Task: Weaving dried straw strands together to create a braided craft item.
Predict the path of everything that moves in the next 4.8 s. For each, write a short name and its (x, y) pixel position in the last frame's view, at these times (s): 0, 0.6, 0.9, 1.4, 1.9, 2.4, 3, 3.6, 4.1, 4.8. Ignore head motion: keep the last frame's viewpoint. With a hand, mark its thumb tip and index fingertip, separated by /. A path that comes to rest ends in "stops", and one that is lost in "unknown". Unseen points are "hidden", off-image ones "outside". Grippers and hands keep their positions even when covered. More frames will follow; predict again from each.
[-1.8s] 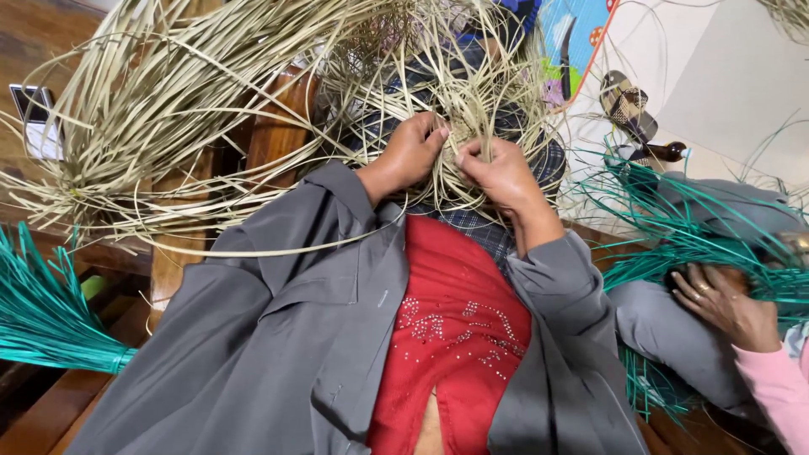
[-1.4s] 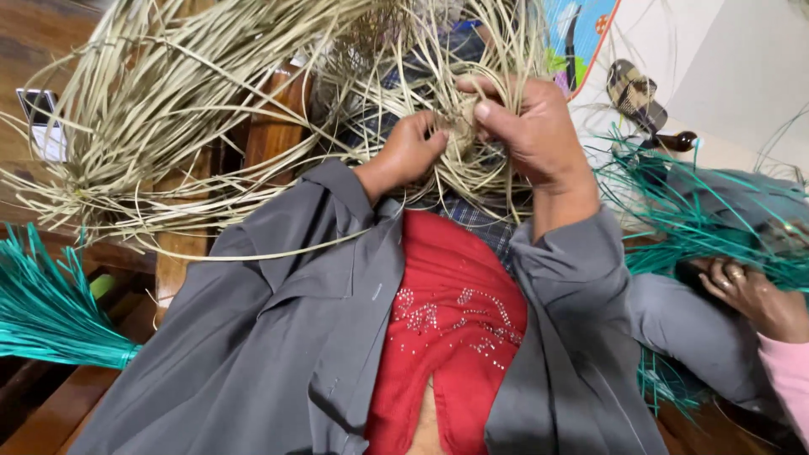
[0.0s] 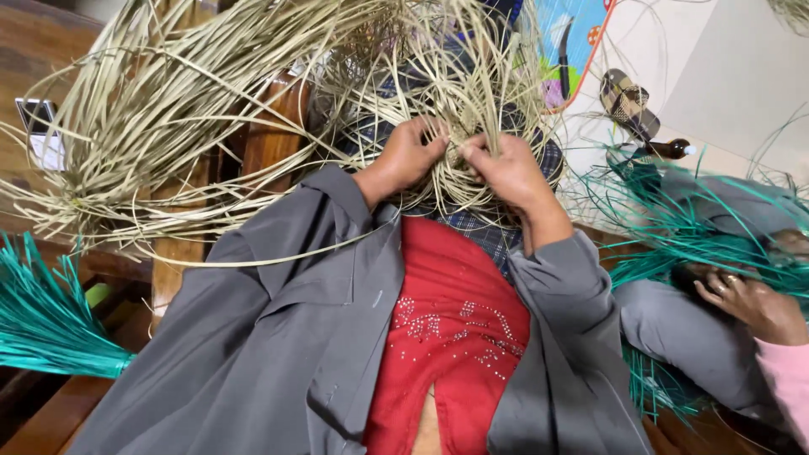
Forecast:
woven straw piece with loose strands: (458, 136) (454, 137) (455, 138) (458, 134) (456, 124) (448, 129) (455, 140) (475, 140) (454, 125) (450, 120)
single dried straw strand: hidden hidden hidden hidden hidden hidden hidden (316, 187) (294, 230) (287, 231)
left hand: (445, 144)/(445, 139) (448, 147)/(444, 146) (445, 147)/(441, 145) (438, 145)/(437, 144) (441, 139)/(433, 136) (440, 140)/(436, 127) (449, 143)/(445, 140) (448, 135)/(440, 144) (418, 146)/(414, 142) (421, 146)/(419, 150)
right hand: (463, 155)/(464, 153) (455, 140)/(455, 136) (447, 136)/(449, 127) (592, 156)/(598, 144) (560, 130)/(576, 110) (442, 140)/(443, 136) (451, 145)/(452, 136) (339, 215)/(341, 211) (423, 154)/(415, 145) (416, 132)/(417, 126)

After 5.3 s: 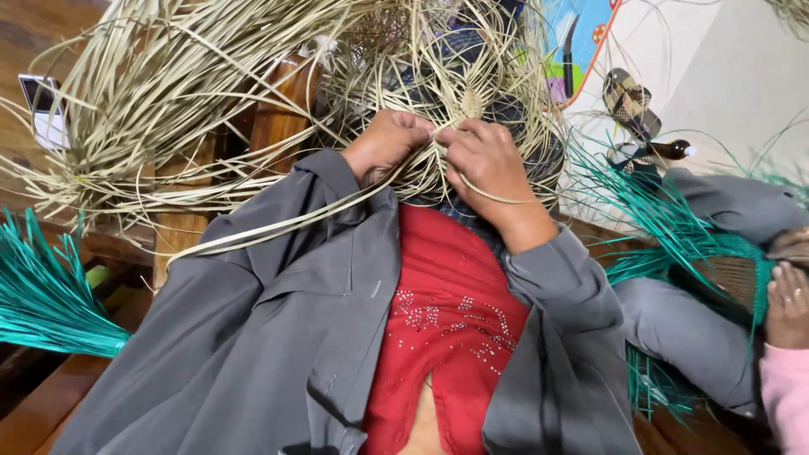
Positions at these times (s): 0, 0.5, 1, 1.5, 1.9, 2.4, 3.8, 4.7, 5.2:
woven straw piece with loose strands: (465, 111) (470, 119) (462, 121) (464, 123) (464, 127) (458, 131) (453, 123) (454, 120) (458, 117)
left hand: (424, 135)/(431, 130) (438, 134)/(439, 133) (447, 147)/(449, 150) (445, 146)/(445, 150) (442, 148)/(434, 156) (441, 142)/(433, 151) (440, 135)/(437, 140) (449, 135)/(445, 142) (450, 131)/(445, 142)
right hand: (446, 156)/(452, 161) (496, 143)/(487, 140) (461, 160)/(462, 162) (455, 159)/(456, 154) (493, 114)/(484, 86) (446, 139)/(443, 127) (443, 146)/(452, 150) (447, 133)/(446, 127) (458, 137)/(462, 141)

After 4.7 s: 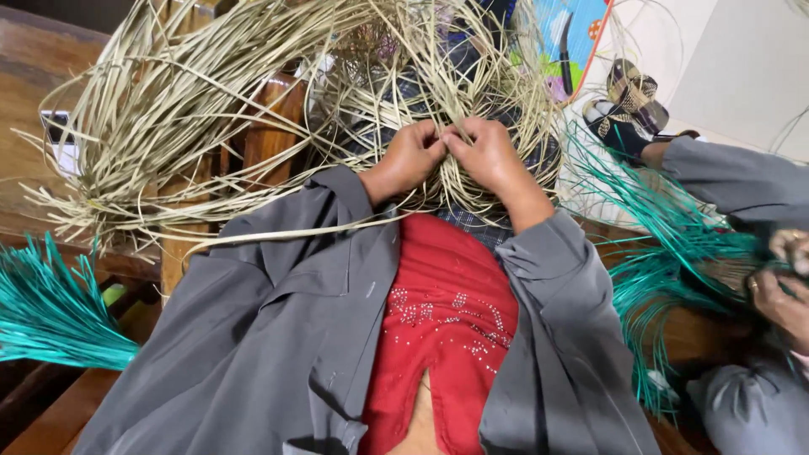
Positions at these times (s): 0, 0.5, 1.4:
right hand: (446, 142)/(445, 136) (457, 146)/(461, 149) (456, 150)/(459, 151)

